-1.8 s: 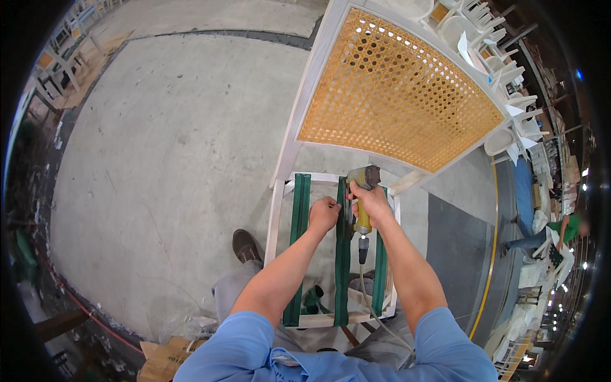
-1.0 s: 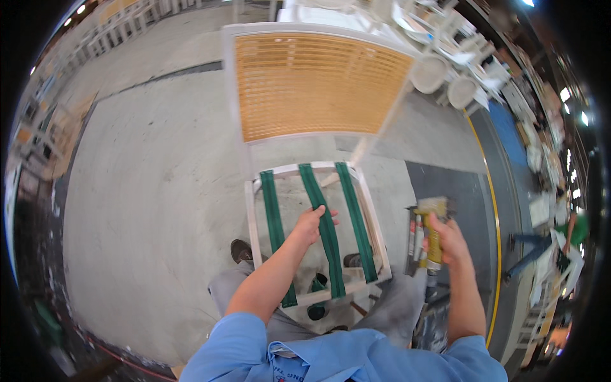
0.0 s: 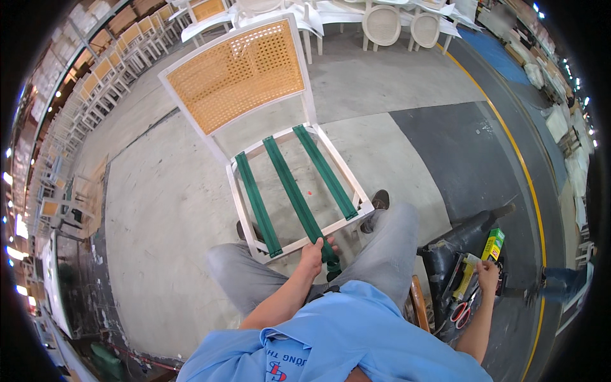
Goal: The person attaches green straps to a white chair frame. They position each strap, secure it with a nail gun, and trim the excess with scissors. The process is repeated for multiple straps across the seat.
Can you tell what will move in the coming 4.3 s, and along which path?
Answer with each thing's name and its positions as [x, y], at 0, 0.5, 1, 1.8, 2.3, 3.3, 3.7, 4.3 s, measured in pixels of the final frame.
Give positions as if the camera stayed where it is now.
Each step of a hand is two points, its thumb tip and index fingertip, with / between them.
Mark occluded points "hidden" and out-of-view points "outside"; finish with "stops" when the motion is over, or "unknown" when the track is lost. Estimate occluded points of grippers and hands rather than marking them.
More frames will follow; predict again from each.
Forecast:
green webbing strap: [296, 198] [296, 199] [295, 196] [294, 191] [294, 191] [292, 204] [288, 216] [285, 202]
left hand: [319, 237]/[326, 236] [323, 244]/[333, 247] [317, 244]/[306, 240] [324, 241]/[305, 242] [323, 242]/[305, 242] [320, 252]/[306, 246] [311, 250]/[307, 243] [319, 249]/[320, 247]
right hand: [476, 263]/[481, 263] [333, 240]/[339, 242] [317, 248]/[322, 249] [327, 239]/[327, 243] [322, 231]/[316, 231] [324, 237]/[320, 237] [319, 238]/[316, 238] [297, 200]/[291, 205]

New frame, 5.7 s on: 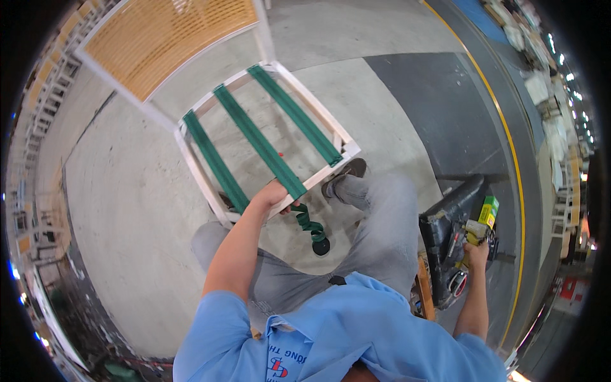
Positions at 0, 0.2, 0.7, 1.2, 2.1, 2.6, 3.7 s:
yellow pneumatic nail gun: [471, 244] [472, 226] [316, 197] [307, 198] [335, 215] [363, 219] [262, 203]
left hand: [300, 188]/[300, 194] [301, 186]/[301, 193] [305, 184]/[307, 192] [306, 185]/[310, 191] [293, 183]/[293, 191] [314, 199]/[303, 191] [283, 169]/[292, 170]
right hand: [465, 241]/[471, 233] [463, 222]/[467, 210] [313, 196]/[323, 197] [310, 199]/[319, 196] [349, 195]/[354, 199] [352, 197]/[355, 203] [309, 193]/[318, 196]

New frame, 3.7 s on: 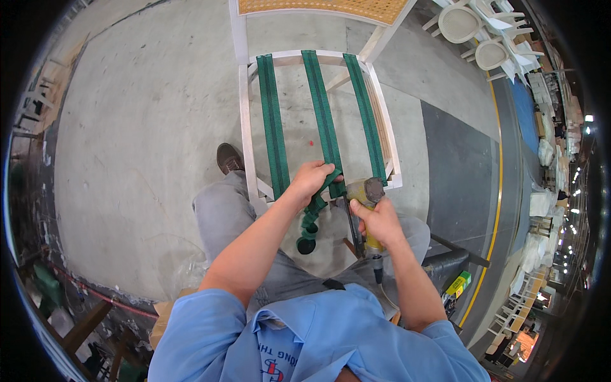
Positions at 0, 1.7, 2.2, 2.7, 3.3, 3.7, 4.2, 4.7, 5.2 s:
yellow pneumatic nail gun: [366, 208] [437, 300] stops
red-handled scissors: [414, 329] [414, 329] [419, 332] [418, 259] [367, 221] [359, 227] [443, 318] [427, 332] [427, 332]
green webbing strap: [325, 124] [317, 126] [319, 131] [322, 146] [328, 148] stops
green webbing strap: hidden hidden hidden hidden hidden hidden [323, 223] [331, 230] [368, 224]
left hand: [333, 165]/[338, 170] [309, 186]/[302, 181] [317, 202]/[310, 190] [318, 205]/[315, 211] [321, 195]/[320, 205] [322, 190]/[323, 199] [319, 219]/[316, 225] [325, 229]/[318, 230] [362, 179]/[366, 177]
right hand: [351, 202]/[355, 208] [430, 289]/[422, 294] [410, 327]/[415, 325] [398, 261]/[409, 237] [361, 224]/[355, 209] [358, 224]/[351, 212] [432, 303]/[439, 308] [434, 306]/[444, 304] [368, 233]/[369, 201]

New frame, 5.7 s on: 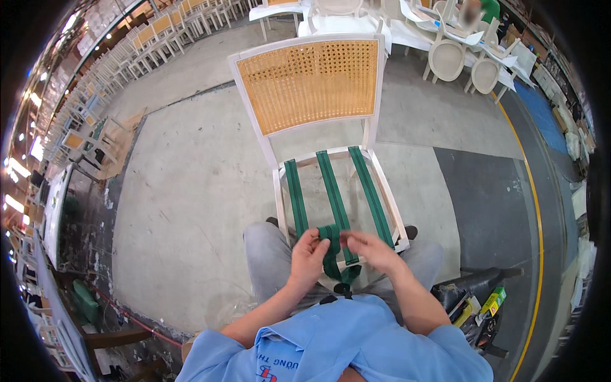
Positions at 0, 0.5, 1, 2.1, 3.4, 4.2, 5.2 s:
yellow pneumatic nail gun: [466, 310] [466, 310] [466, 310] [466, 310] [466, 310] [429, 207] [314, 156]
green webbing strap: [330, 250] [324, 244] [319, 234] [324, 208] [316, 221] [328, 215] [327, 210]
left hand: [326, 241]/[326, 232] [314, 227]/[317, 227] [311, 216]/[311, 213] [309, 176]/[306, 165] [307, 175]/[305, 159] [313, 176]/[309, 161] [313, 175]/[306, 167]
right hand: [343, 249]/[340, 243] [327, 232]/[328, 230] [321, 216]/[321, 209] [311, 160]/[311, 161] [460, 327]/[462, 329] [431, 204]/[431, 204] [310, 154]/[316, 160]

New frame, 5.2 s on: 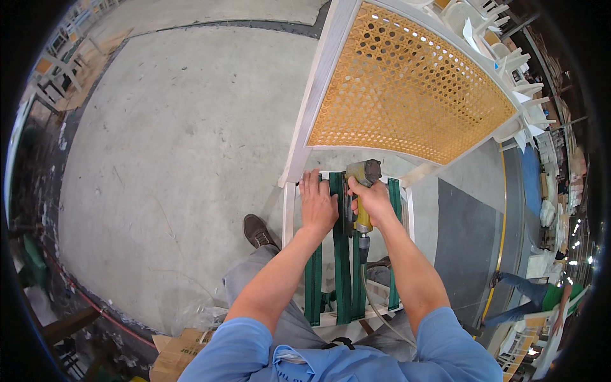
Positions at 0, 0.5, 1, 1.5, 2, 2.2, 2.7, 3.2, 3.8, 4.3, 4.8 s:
yellow pneumatic nail gun: [361, 192] [357, 190] [354, 192] [364, 196] [488, 340] [468, 368] [438, 352] [430, 363] stops
green webbing strap: [342, 250] [341, 249] [341, 250] [342, 250] [335, 240] [335, 228] [340, 232] [340, 230] [339, 233] [333, 217] [336, 213]
white cane-back chair frame: [351, 178] [351, 178] [351, 178] [351, 178] [351, 178] [351, 178] [351, 178] [351, 178] [351, 178] [368, 159] [365, 155]
left hand: [334, 198]/[327, 183] [331, 196]/[326, 195] [332, 197]/[326, 194] [335, 199]/[327, 193] [337, 172]/[340, 174] [342, 187]/[344, 189] [339, 285]/[346, 292] [341, 279]/[347, 281] [341, 294]/[345, 298] [346, 294]/[354, 271] [340, 293]/[354, 269]
right hand: [348, 177]/[349, 185] [342, 178]/[344, 185] [340, 181]/[343, 188] [355, 183]/[354, 188] [491, 326]/[487, 327] [470, 353]/[464, 355] [441, 346]/[436, 349] [463, 330]/[464, 324] [336, 288]/[333, 294] [329, 286]/[327, 278] [346, 281]/[324, 295]

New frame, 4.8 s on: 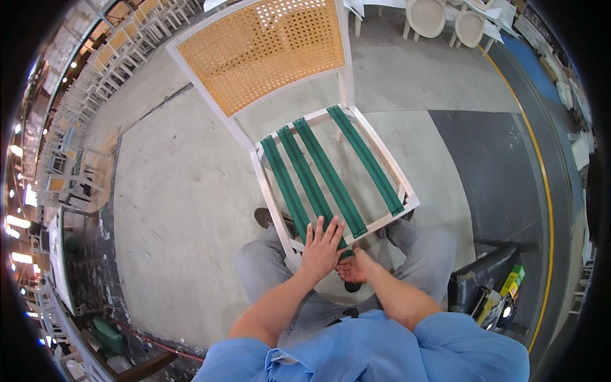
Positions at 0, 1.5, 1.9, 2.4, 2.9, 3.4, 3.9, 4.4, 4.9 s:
yellow pneumatic nail gun: [488, 306] [488, 306] [488, 306] [488, 306] [483, 310] [496, 305] [384, 247] [362, 242] [356, 245]
green webbing strap: [307, 181] [305, 203] [307, 202] [314, 198] [304, 182] [314, 180] [319, 176] [325, 175] [324, 174]
left hand: [343, 252]/[342, 222] [334, 249]/[340, 249] [332, 241]/[336, 237] [332, 238]/[338, 236] [330, 219]/[338, 217] [337, 223]/[340, 226] [341, 222]/[341, 227] stops
right hand: [354, 241]/[336, 261] [350, 223]/[336, 228] [350, 218]/[336, 224] [350, 232]/[342, 243] [489, 297]/[493, 300] [491, 305]/[501, 293] [376, 246]/[384, 246] [349, 242]/[356, 244] [343, 246]/[351, 247]

